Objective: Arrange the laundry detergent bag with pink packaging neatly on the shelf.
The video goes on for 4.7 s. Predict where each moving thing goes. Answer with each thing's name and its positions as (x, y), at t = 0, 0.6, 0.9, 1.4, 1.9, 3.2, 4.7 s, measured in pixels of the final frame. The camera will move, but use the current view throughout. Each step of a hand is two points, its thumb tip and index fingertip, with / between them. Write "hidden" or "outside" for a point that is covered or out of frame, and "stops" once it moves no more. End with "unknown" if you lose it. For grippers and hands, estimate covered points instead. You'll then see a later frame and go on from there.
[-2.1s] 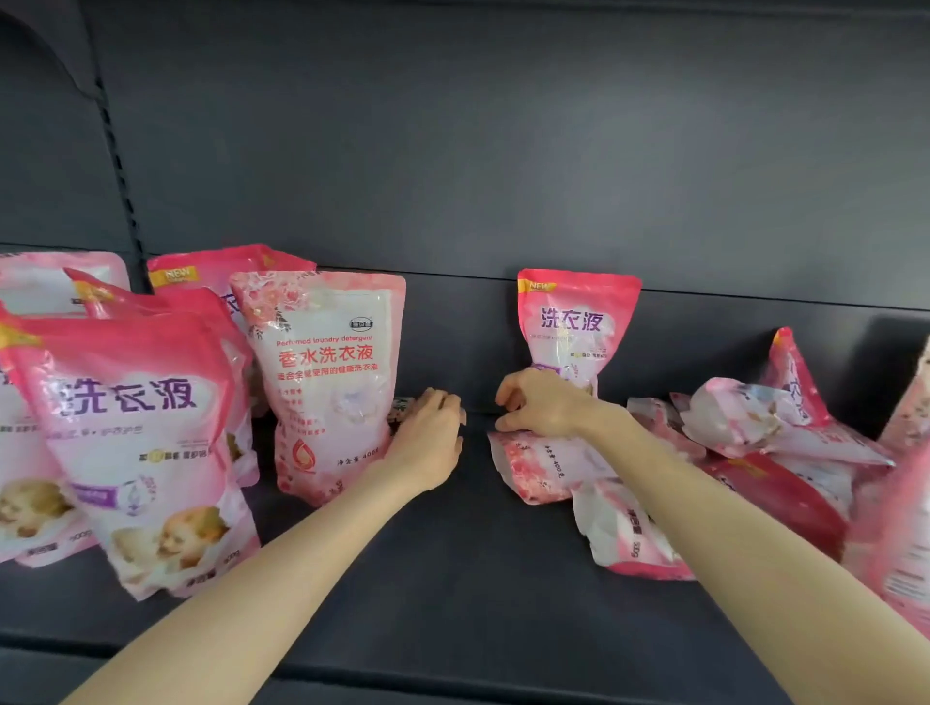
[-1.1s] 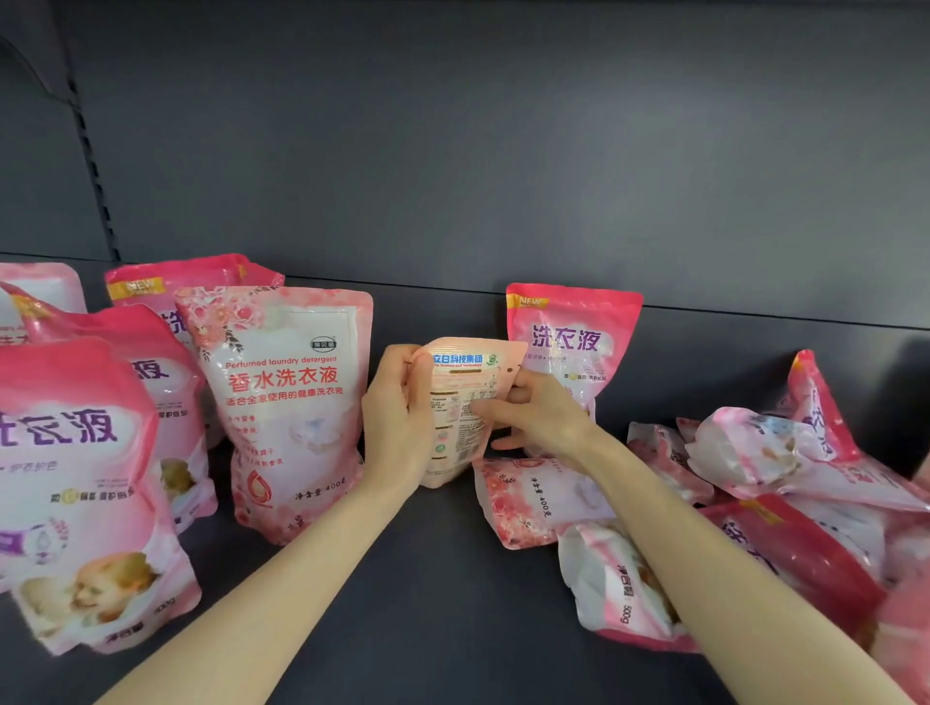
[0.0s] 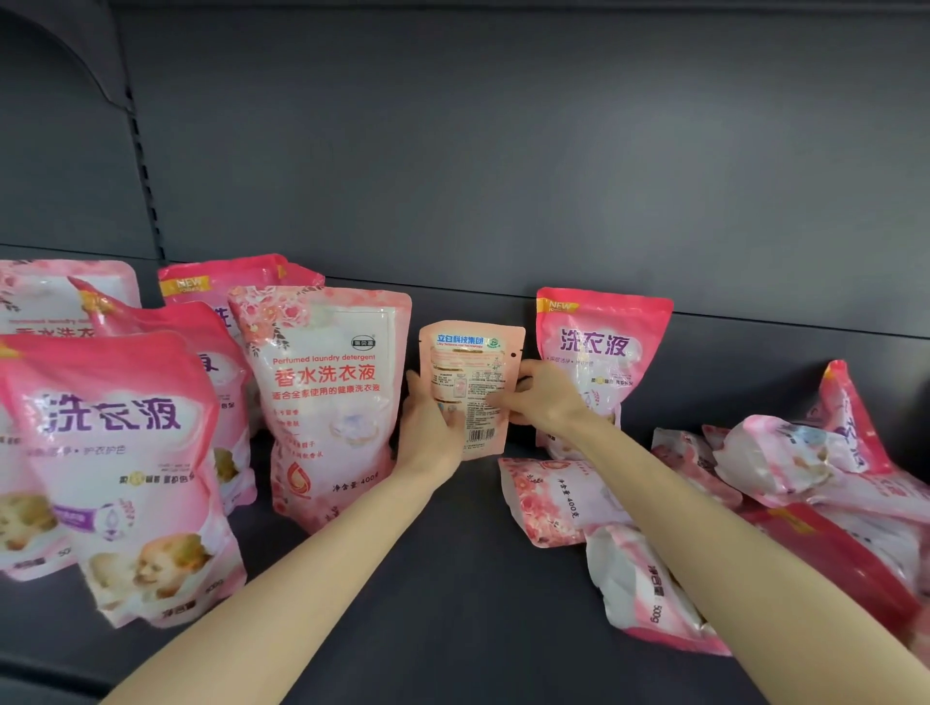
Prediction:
pale pink floral detergent pouch: (327, 403) (327, 403) (327, 403) (317, 416) (333, 382) (391, 359) (394, 358)
pink baby-print detergent pouch: (128, 472) (128, 472) (128, 472) (128, 472) (128, 472) (128, 472) (98, 482)
left hand: (453, 408)/(416, 366) (473, 409)/(462, 382) (415, 347)/(409, 337) (282, 339)/(307, 296) (312, 316)/(286, 284) (385, 299)/(366, 269) outside/(22, 338)
right hand: (489, 396)/(494, 384) (515, 392)/(519, 360) (451, 342)/(459, 307) (339, 340)/(376, 298) (374, 318)/(381, 308) (430, 301)/(436, 299) (54, 297)/(94, 344)

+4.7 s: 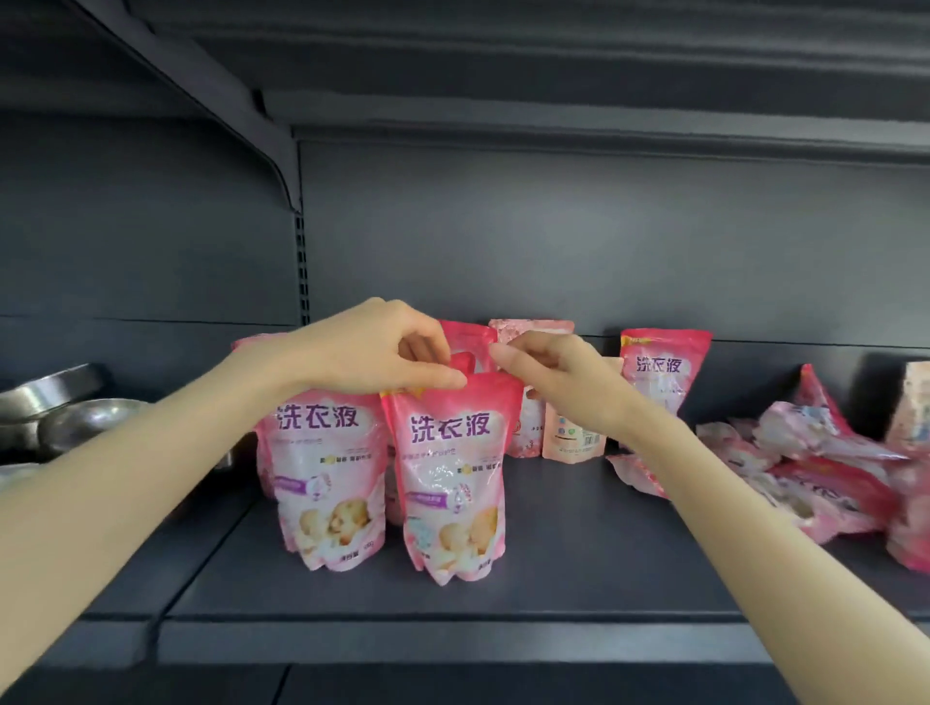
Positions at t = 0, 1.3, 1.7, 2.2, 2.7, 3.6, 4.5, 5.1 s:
pink baby-print detergent pouch: (452, 472) (448, 455) stops
pale pink floral detergent pouch: (639, 472) (639, 472) (639, 472) (639, 472) (667, 479) (661, 474) (565, 425) (536, 412)
left hand: (470, 384)/(456, 375) (431, 382)/(430, 364) (563, 374)/(564, 349) (690, 461)/(670, 440) (679, 476)/(643, 450) (660, 478)/(631, 429) (568, 469)/(529, 450) (545, 473)/(501, 440)
right hand: (487, 350)/(492, 376) (454, 511)/(475, 456) (597, 452)/(599, 421) (732, 466)/(734, 457) (710, 458)/(718, 460) (706, 428)/(716, 441) (605, 408)/(604, 385) (567, 420)/(569, 400)

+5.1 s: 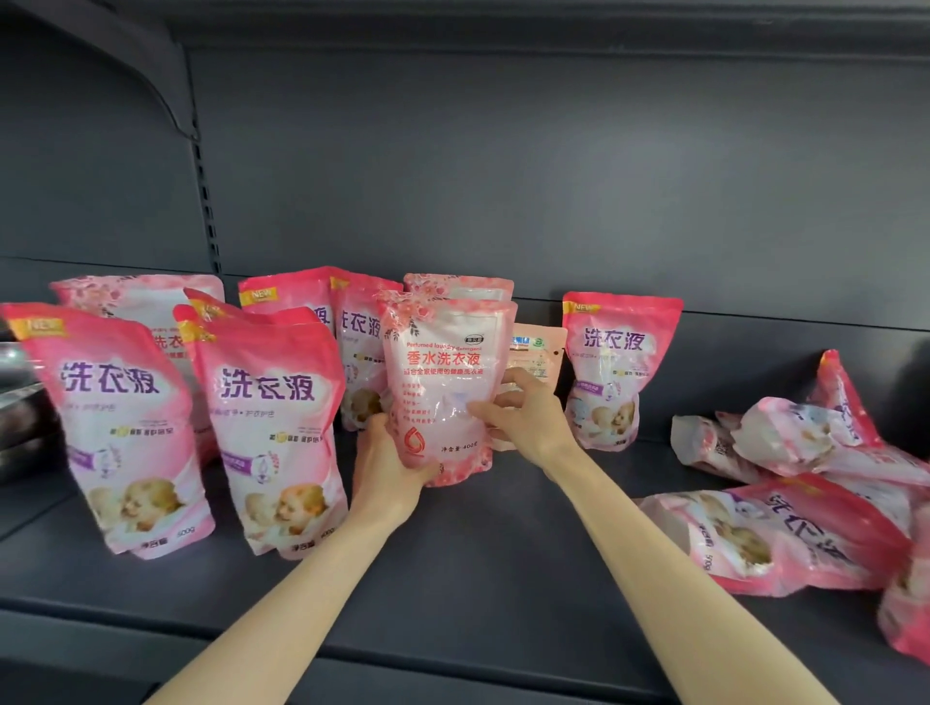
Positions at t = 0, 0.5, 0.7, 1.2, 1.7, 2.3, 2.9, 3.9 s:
pink baby-print detergent pouch: (770, 536) (770, 536) (770, 536) (770, 536) (752, 544) (663, 555) (623, 476) (614, 406)
left hand: (442, 462)/(399, 417) (422, 454)/(388, 407) (426, 454)/(397, 407) (552, 454)/(538, 442) (697, 501)/(679, 506) (649, 521)/(615, 558) (603, 537)/(569, 454) (587, 481)/(570, 442)
right hand: (470, 401)/(483, 376) (458, 401)/(471, 381) (478, 409)/(484, 397) (635, 439)/(634, 424) (727, 512)/(724, 508) (651, 548)/(727, 504) (633, 501)/(691, 405) (621, 447)/(636, 414)

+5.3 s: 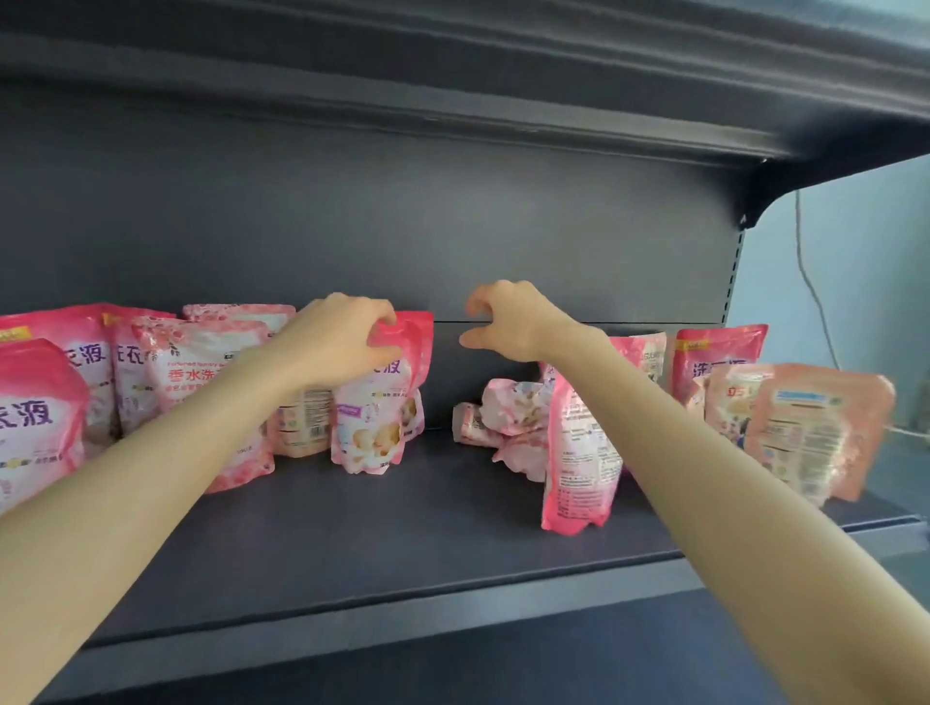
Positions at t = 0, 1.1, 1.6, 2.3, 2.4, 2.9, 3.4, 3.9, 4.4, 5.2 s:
pink detergent pouch with text label: (587, 436) (537, 423) (297, 431) (215, 427) (208, 426) (208, 424) (197, 419) stops
left hand: (403, 344)/(400, 317) (515, 375)/(517, 369) (257, 386)/(253, 379) (174, 399)/(157, 389) (174, 404)/(151, 378) (173, 438)/(143, 400) (228, 443)/(227, 412) (473, 457)/(462, 427) (513, 393)/(491, 366) (527, 390)/(504, 398)
right hand: (460, 335)/(467, 305) (562, 392)/(565, 342) (317, 432)/(312, 418) (202, 467)/(225, 422) (195, 466)/(215, 421) (205, 467)/(233, 431) (340, 443)/(347, 429) (538, 442)/(537, 429) (543, 381)/(553, 368) (522, 357)/(539, 380)

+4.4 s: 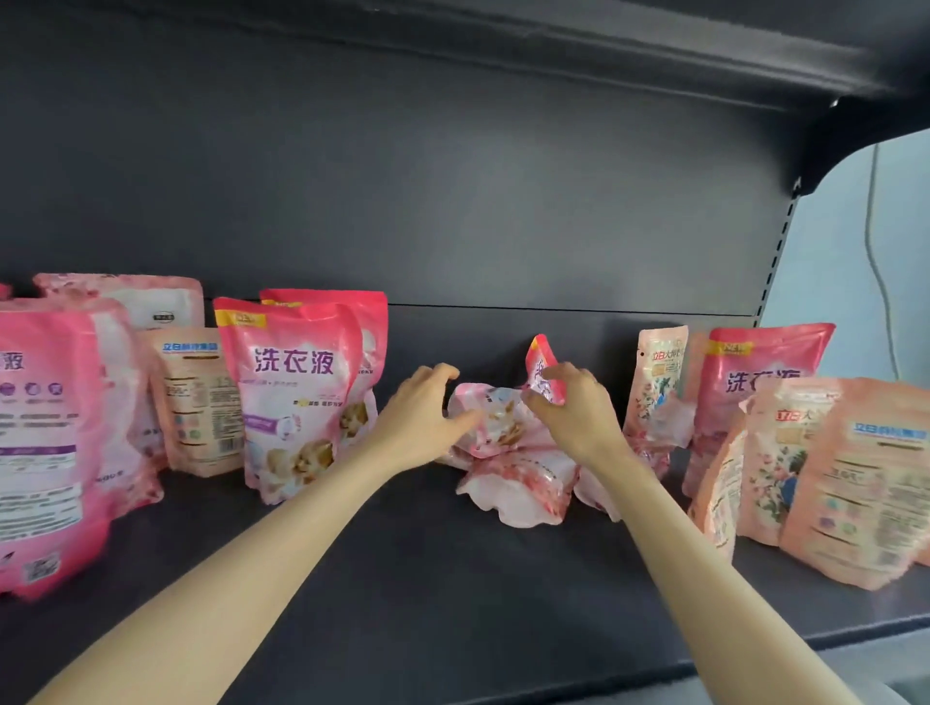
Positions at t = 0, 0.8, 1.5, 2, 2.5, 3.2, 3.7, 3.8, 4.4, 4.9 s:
pink baby-print detergent pouch: (506, 410) (498, 408) (482, 380) (410, 450) (385, 448) (329, 439) (318, 427) (318, 429) (315, 426) (297, 423)
left hand: (481, 407)/(457, 368) (502, 401)/(474, 408) (461, 407)/(451, 372) (407, 505)/(394, 438) (344, 388)/(348, 384) (325, 346)/(297, 290) (321, 292)/(329, 302) (328, 291)/(335, 303) (293, 398)/(245, 339) (266, 420)/(259, 397)
right hand: (524, 390)/(540, 372) (498, 356)/(523, 383) (484, 361)/(502, 345) (401, 409)/(449, 356) (389, 413)/(396, 397) (327, 502)/(346, 448) (321, 502)/(336, 464) (319, 504)/(332, 467) (321, 518)/(340, 446) (301, 514)/(326, 437)

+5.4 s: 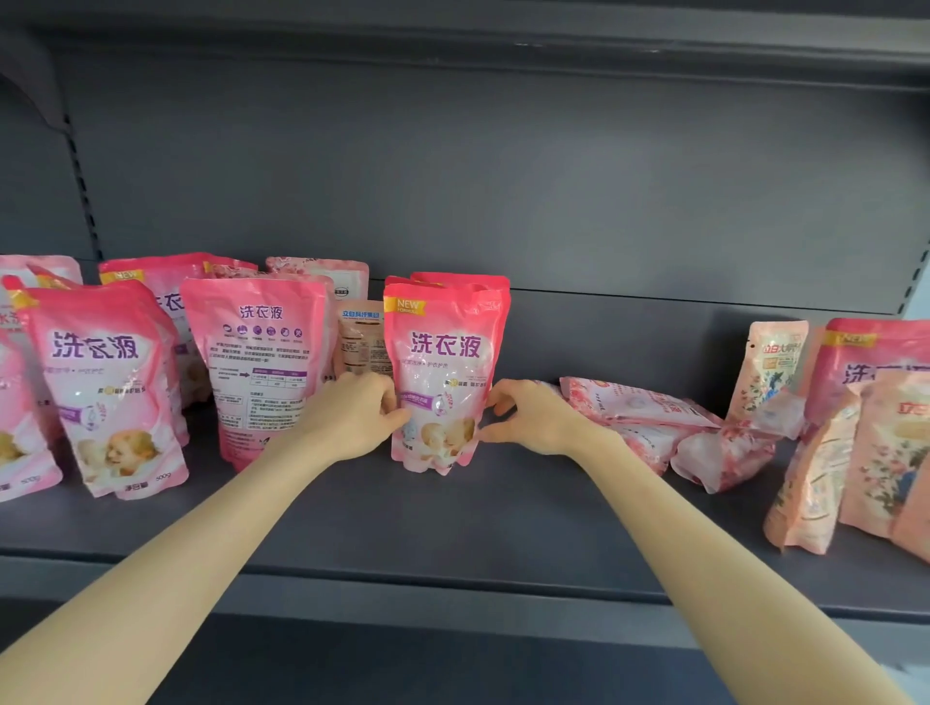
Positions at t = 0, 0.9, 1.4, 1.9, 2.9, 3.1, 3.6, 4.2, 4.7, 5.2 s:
pale pink floral detergent pouch: (636, 406) (636, 406) (620, 388) (623, 386) (631, 347) (633, 362) (542, 398) (412, 417) (383, 405) (382, 401)
left hand: (411, 406)/(394, 410) (590, 385)/(566, 374) (598, 385)/(573, 358) (612, 385)/(595, 373) (621, 381)/(600, 334) (611, 423)/(590, 364) (516, 428)/(505, 393) (400, 495)/(404, 436) (370, 473)/(363, 444) (418, 468)/(410, 458)
right hand: (475, 432)/(480, 403) (634, 389)/(661, 390) (627, 402)/(663, 399) (614, 394)/(658, 372) (653, 320)/(661, 327) (640, 335)/(640, 333) (550, 338)/(547, 339) (432, 444)/(434, 409) (403, 444)/(419, 403) (511, 448)/(523, 427)

